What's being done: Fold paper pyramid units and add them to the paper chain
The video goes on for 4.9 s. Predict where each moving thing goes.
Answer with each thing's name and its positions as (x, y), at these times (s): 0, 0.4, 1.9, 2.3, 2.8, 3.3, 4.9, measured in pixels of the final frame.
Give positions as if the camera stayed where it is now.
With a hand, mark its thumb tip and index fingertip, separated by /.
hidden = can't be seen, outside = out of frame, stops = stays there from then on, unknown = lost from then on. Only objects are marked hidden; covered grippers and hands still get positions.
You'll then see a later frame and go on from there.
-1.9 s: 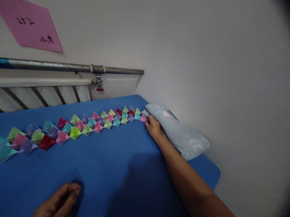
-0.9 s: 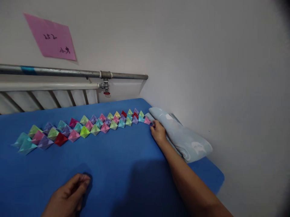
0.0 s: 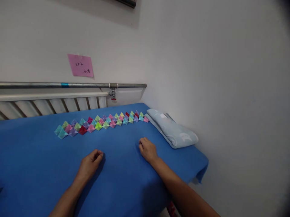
right hand: (141, 144)/(138, 144) (146, 138)/(143, 138) (148, 120)/(147, 119) (149, 121)/(148, 119) (149, 120)/(147, 119) (149, 120)/(147, 120) (146, 121)/(147, 120)

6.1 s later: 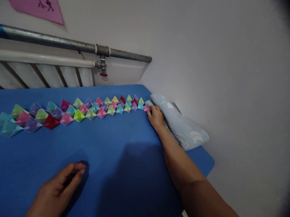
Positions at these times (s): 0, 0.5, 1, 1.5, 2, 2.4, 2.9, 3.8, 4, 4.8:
left hand: (82, 172)/(83, 167) (84, 165)/(87, 165) (77, 166)/(81, 166) (3, 213)/(18, 203) unknown
right hand: (149, 110)/(148, 107) (149, 113)/(146, 113) (89, 170)/(87, 166) (91, 159)/(89, 160) (94, 160)/(94, 157) (100, 157)/(97, 158) (99, 159)/(96, 160) (93, 162)/(96, 158) (93, 162)/(96, 158) (99, 169)/(95, 162)

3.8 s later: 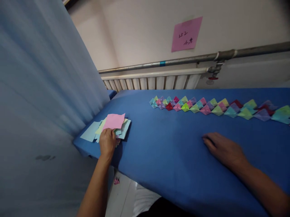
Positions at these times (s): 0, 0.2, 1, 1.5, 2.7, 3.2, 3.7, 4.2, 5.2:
light green origami paper: (118, 132) (118, 131) (166, 144) (190, 167) (219, 180) (218, 179) (218, 180) (214, 176) (205, 170)
creased pink paper sheet: (114, 122) (114, 121) (121, 123) stops
left hand: (113, 131)/(116, 131) (113, 129)/(113, 130) (156, 152)/(155, 154) (184, 187)/(190, 190) (197, 174)/(195, 159) (209, 189)/(230, 194) (200, 191)/(209, 189) (216, 195)/(216, 184) (212, 188)/(214, 186)
right hand: (204, 138)/(202, 139) (204, 138)/(202, 139) (210, 144)/(205, 139) (223, 202)/(214, 179) (253, 199)/(253, 178) (249, 195)/(241, 179) (242, 190)/(226, 171) (232, 178)/(229, 170) (238, 195)/(228, 189)

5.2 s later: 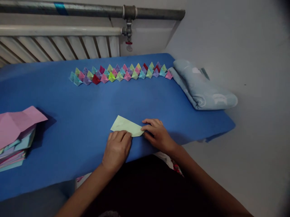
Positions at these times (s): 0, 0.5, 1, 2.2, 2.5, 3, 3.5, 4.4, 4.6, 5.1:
light green origami paper: (127, 127) (127, 124) (127, 125) (127, 126) (128, 127) (135, 141) (132, 137) (132, 134) (131, 132) (130, 131)
left hand: (131, 137)/(132, 135) (131, 131)/(129, 135) (130, 132)/(127, 136) (133, 140)/(131, 134) (129, 137)/(130, 133) (125, 136)/(125, 133) (124, 139)/(129, 138) (127, 142)/(130, 140) (127, 141)/(130, 139) (127, 138)/(127, 140)
right hand: (144, 131)/(140, 131) (142, 128)/(144, 129) (142, 127)/(144, 129) (142, 135)/(137, 129) (138, 134)/(137, 128) (129, 129)/(126, 117) (136, 135)/(126, 120) (147, 140)/(141, 139) (146, 137)/(142, 138) (145, 135)/(145, 138)

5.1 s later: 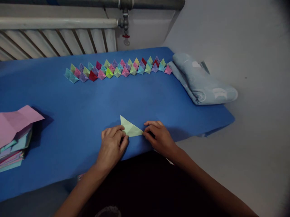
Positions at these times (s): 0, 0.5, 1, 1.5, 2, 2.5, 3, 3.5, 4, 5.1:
light green origami paper: (130, 128) (129, 127) (128, 128) (129, 126) (128, 80) (123, 86) (128, 90) (128, 93) (125, 94) (121, 96)
left hand: (126, 135)/(126, 137) (125, 136)/(134, 131) (116, 146)/(127, 137) (118, 138)/(120, 129) (124, 85)/(123, 90) (118, 85)/(119, 91) (121, 88)/(120, 95) (121, 89)/(122, 94) (122, 88)/(125, 90) (120, 98)/(121, 93)
right hand: (144, 131)/(145, 134) (145, 131)/(139, 131) (140, 134)/(136, 133) (134, 132)/(131, 125) (133, 86)/(132, 81) (133, 76)/(131, 75) (131, 84)/(128, 85) (126, 92)/(125, 93) (127, 95)/(120, 92) (124, 95)/(119, 82)

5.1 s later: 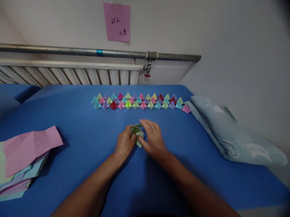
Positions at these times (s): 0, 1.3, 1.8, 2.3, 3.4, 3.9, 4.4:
light green origami paper: (137, 134) (140, 132) (137, 135) (144, 137) (133, 132) (133, 142) (132, 143)
left hand: (136, 134)/(137, 130) (136, 131)/(136, 121) (138, 129)/(136, 132) (144, 135)/(139, 140) (130, 129)/(128, 131) (130, 137)/(128, 140) (127, 146)/(129, 144)
right hand: (141, 134)/(139, 121) (147, 129)/(139, 128) (147, 127)/(142, 123) (145, 127)/(144, 130) (137, 140)/(137, 131) (140, 140)/(135, 140) (139, 140)/(138, 143)

